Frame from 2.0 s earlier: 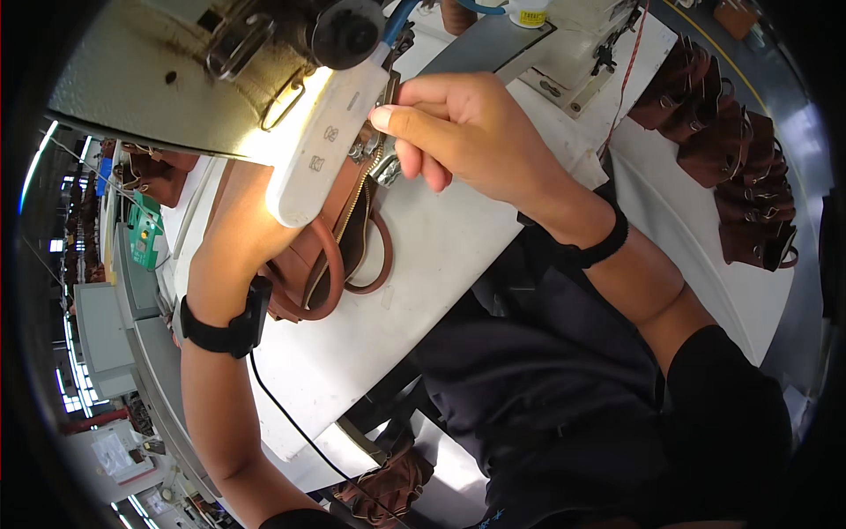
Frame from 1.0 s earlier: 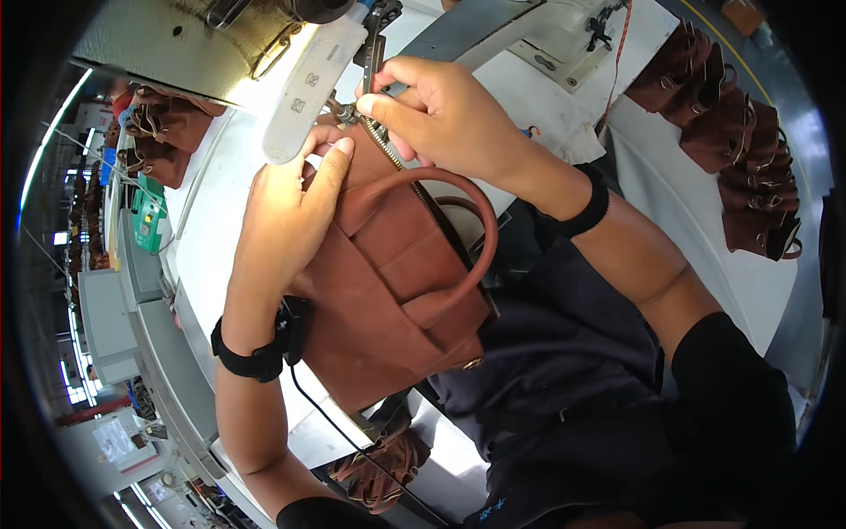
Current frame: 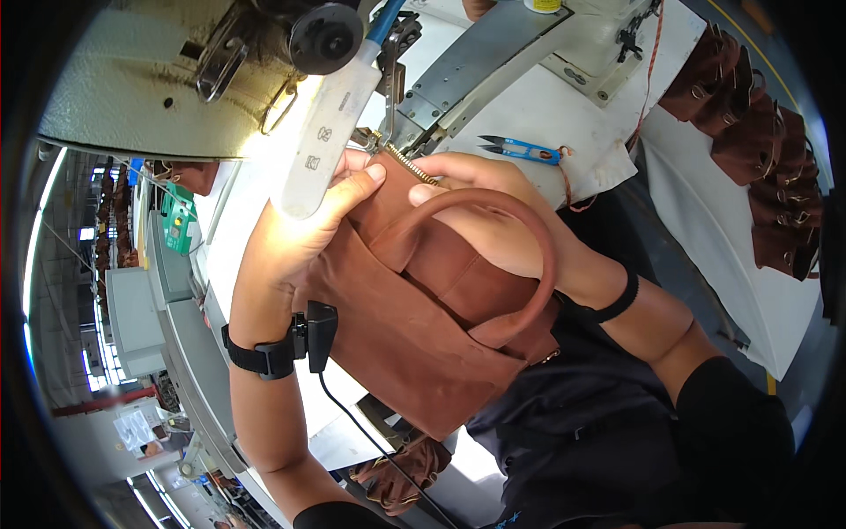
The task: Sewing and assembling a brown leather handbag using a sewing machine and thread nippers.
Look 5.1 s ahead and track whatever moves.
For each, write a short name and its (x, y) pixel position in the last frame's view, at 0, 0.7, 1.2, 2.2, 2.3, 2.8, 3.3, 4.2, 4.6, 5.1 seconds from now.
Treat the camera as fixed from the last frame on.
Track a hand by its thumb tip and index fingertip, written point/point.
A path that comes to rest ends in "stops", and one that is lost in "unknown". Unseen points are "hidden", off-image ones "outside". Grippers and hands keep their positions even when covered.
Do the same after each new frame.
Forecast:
brown leather handbag with gold zipper: (420, 302) (425, 305) (428, 304) (417, 294) (412, 293) (403, 284) (389, 271) (408, 286) (407, 280) (380, 248)
left hand: (375, 169)/(376, 169) (366, 171)/(374, 170) (367, 167)/(376, 170) (361, 160)/(364, 155) (352, 157)/(355, 150) (343, 130)/(357, 123) (437, 258)/(388, 201) (371, 329)/(364, 310) (348, 345)/(324, 316) (433, 278)/(412, 229)
right hand: (416, 198)/(405, 186) (434, 220)/(430, 215) (454, 239)/(450, 230) (458, 232)/(473, 243) (452, 221)/(463, 232) (438, 192)/(449, 201) (447, 176)/(453, 191) (436, 202)/(430, 203) (433, 222)/(440, 240) (437, 228)/(438, 247)

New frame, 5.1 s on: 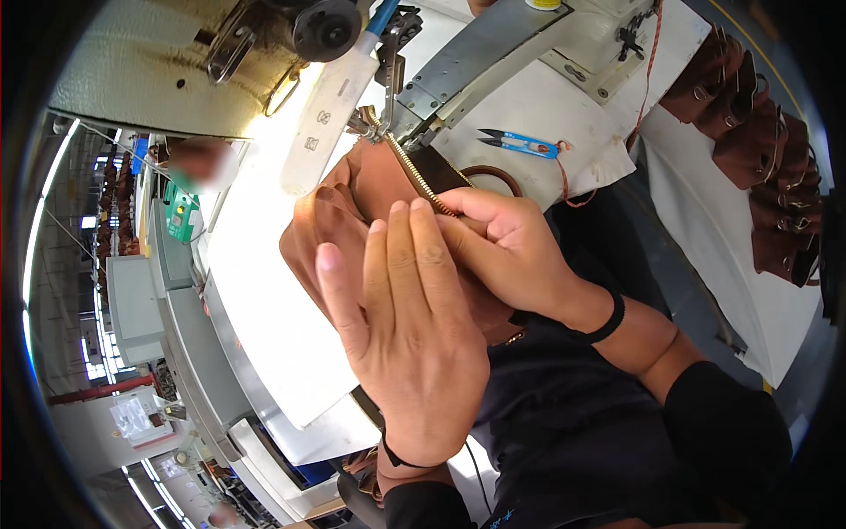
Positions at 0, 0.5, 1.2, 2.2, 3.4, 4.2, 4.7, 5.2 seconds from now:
brown leather handbag with gold zipper: (377, 231) (373, 226) (381, 224) (406, 264) (395, 261) (391, 240) (383, 234) (362, 226)
left hand: (427, 263)/(408, 214) (434, 263)/(418, 209) (426, 247)/(415, 192) (477, 282)/(482, 284) (501, 291)/(445, 228) (499, 291)/(451, 229) unknown
right hand: (432, 214)/(433, 233) (445, 224)/(422, 220) (442, 196)/(420, 204) (479, 244)/(502, 268) (483, 275)/(487, 299) (492, 273)/(513, 305) (486, 260)/(513, 290) (460, 234)/(485, 264)

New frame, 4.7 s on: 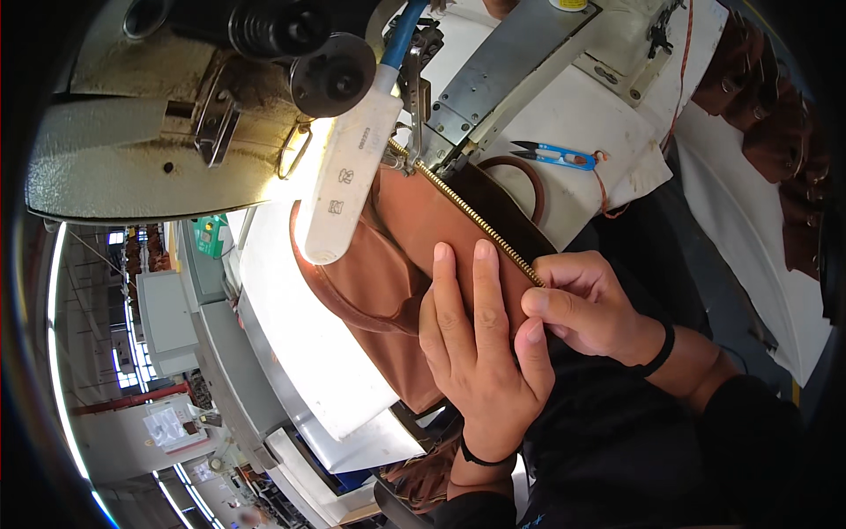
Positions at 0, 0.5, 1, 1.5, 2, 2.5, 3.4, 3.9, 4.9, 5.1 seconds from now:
brown leather handbag with gold zipper: (416, 271) (393, 265) (382, 267) (368, 265) (354, 254) (379, 229) (343, 251) (330, 245) stops
right hand: (525, 295)/(552, 322) (497, 270)/(524, 297) (486, 256)/(515, 285) (457, 227)/(488, 258) (421, 193)/(444, 231) (404, 194)/(419, 222) (432, 190)/(435, 208) (427, 170)/(430, 201) (408, 141)/(447, 169) (407, 143)/(449, 170)

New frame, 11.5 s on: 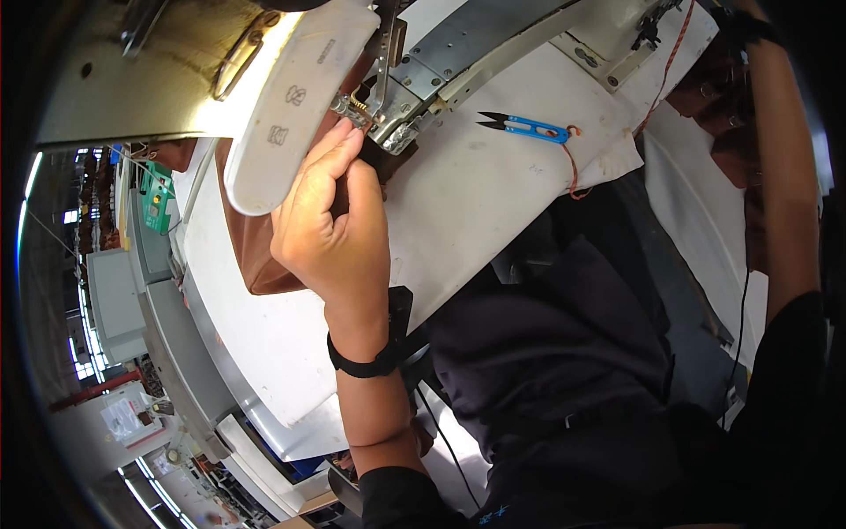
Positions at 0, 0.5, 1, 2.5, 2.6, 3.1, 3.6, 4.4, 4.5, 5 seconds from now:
brown leather handbag with gold zipper: (284, 212) (287, 217) (348, 182) (441, 293) (444, 290) (439, 281) (444, 277) (449, 273) (452, 271) (439, 264)
left hand: (349, 157)/(355, 134) (355, 162)/(358, 138) (323, 168)/(325, 141) (352, 142)/(371, 136) (353, 134)/(371, 130) (356, 128)/(357, 105) (394, 149)/(390, 148) (370, 162)/(366, 158) (383, 161)/(378, 160) (397, 149)/(380, 162)

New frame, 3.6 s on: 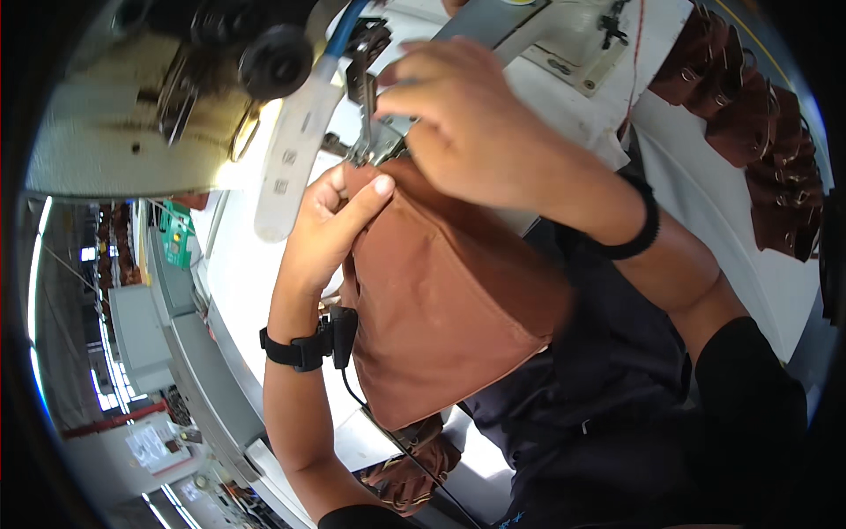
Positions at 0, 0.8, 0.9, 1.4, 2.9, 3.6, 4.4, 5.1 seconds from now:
brown leather handbag with gold zipper: (443, 291) (445, 286) (447, 285) (435, 279) (432, 280) (432, 275) (352, 259) (328, 233)
left hand: (386, 181)/(385, 180) (367, 195)/(365, 191) (378, 192)/(375, 191) (388, 181)/(377, 193) (382, 179)/(364, 154) (369, 185)/(355, 184) (273, 229)/(262, 188) (367, 222)/(353, 189)
right hand: (425, 113)/(389, 110) (399, 193)/(413, 193) (403, 190)/(416, 187) (422, 158)/(428, 137) (398, 136)/(411, 123) (392, 136)/(411, 115) (404, 200)/(427, 170) (384, 233)/(404, 217)

